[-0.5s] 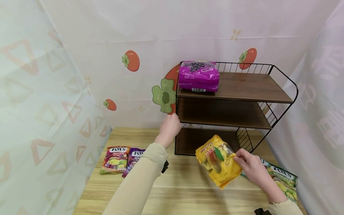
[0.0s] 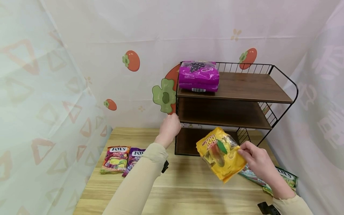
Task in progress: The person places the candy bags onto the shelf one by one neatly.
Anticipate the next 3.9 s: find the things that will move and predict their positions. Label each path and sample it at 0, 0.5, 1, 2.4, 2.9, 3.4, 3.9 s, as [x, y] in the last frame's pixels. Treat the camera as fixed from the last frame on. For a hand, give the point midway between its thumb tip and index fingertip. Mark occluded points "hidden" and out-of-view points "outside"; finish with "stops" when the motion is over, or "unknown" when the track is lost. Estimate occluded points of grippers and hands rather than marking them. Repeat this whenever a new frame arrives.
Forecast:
yellow Lot 100 mango candy bag: [221, 153] [222, 148] [223, 146] [231, 137] [235, 134] [241, 128] [249, 121]
right hand: [237, 152] [240, 147] [242, 145] [254, 138] [260, 134] [266, 130] [276, 124]

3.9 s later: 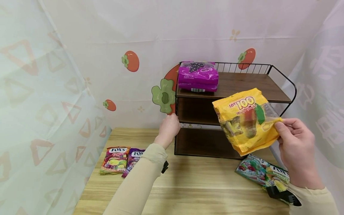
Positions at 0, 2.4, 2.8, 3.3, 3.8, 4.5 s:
yellow Lot 100 mango candy bag: [248, 121] hidden [265, 82] [266, 83] [264, 83] [263, 80]

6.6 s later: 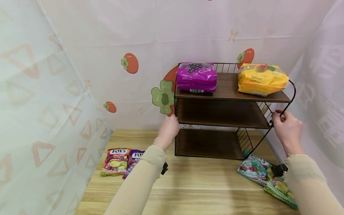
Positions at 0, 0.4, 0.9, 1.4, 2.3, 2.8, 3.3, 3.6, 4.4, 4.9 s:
left hand: [174, 120] [174, 120] [174, 120] [170, 123] [144, 135] [138, 144] [134, 151] [132, 153] [129, 165] [129, 169]

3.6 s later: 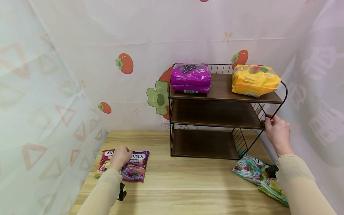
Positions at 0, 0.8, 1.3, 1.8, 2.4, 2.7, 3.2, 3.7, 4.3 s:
purple Fox's Berries candy bag: [136, 165] [136, 165] [136, 165] [136, 166] [138, 167] [138, 168] [137, 169] [138, 171] [144, 168]
left hand: [127, 154] [124, 166] [124, 170] [126, 172] [126, 174] [125, 174] [125, 174] [126, 172] [131, 168]

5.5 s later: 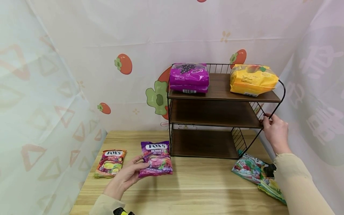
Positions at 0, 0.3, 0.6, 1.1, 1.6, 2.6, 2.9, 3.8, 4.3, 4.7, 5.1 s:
purple Fox's Berries candy bag: [156, 158] [160, 157] [163, 156] [169, 153] [174, 148] [183, 137] [185, 135] [187, 132] [187, 129] [188, 127] [188, 125]
left hand: [144, 161] [147, 159] [151, 158] [156, 154] [161, 148] [170, 137] [172, 134] [175, 131] [176, 128] [175, 127] [175, 124]

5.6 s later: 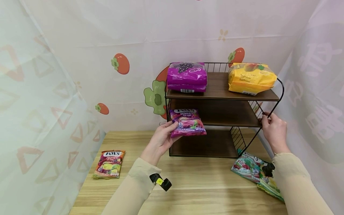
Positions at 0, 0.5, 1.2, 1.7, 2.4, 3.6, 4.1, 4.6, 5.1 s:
purple Fox's Berries candy bag: [187, 122] [185, 119] [184, 119] [185, 119] [185, 119] [184, 118] [184, 115] stops
left hand: [174, 121] [172, 118] [170, 121] [167, 126] [176, 133] [189, 138] [188, 133] [190, 131] [188, 127]

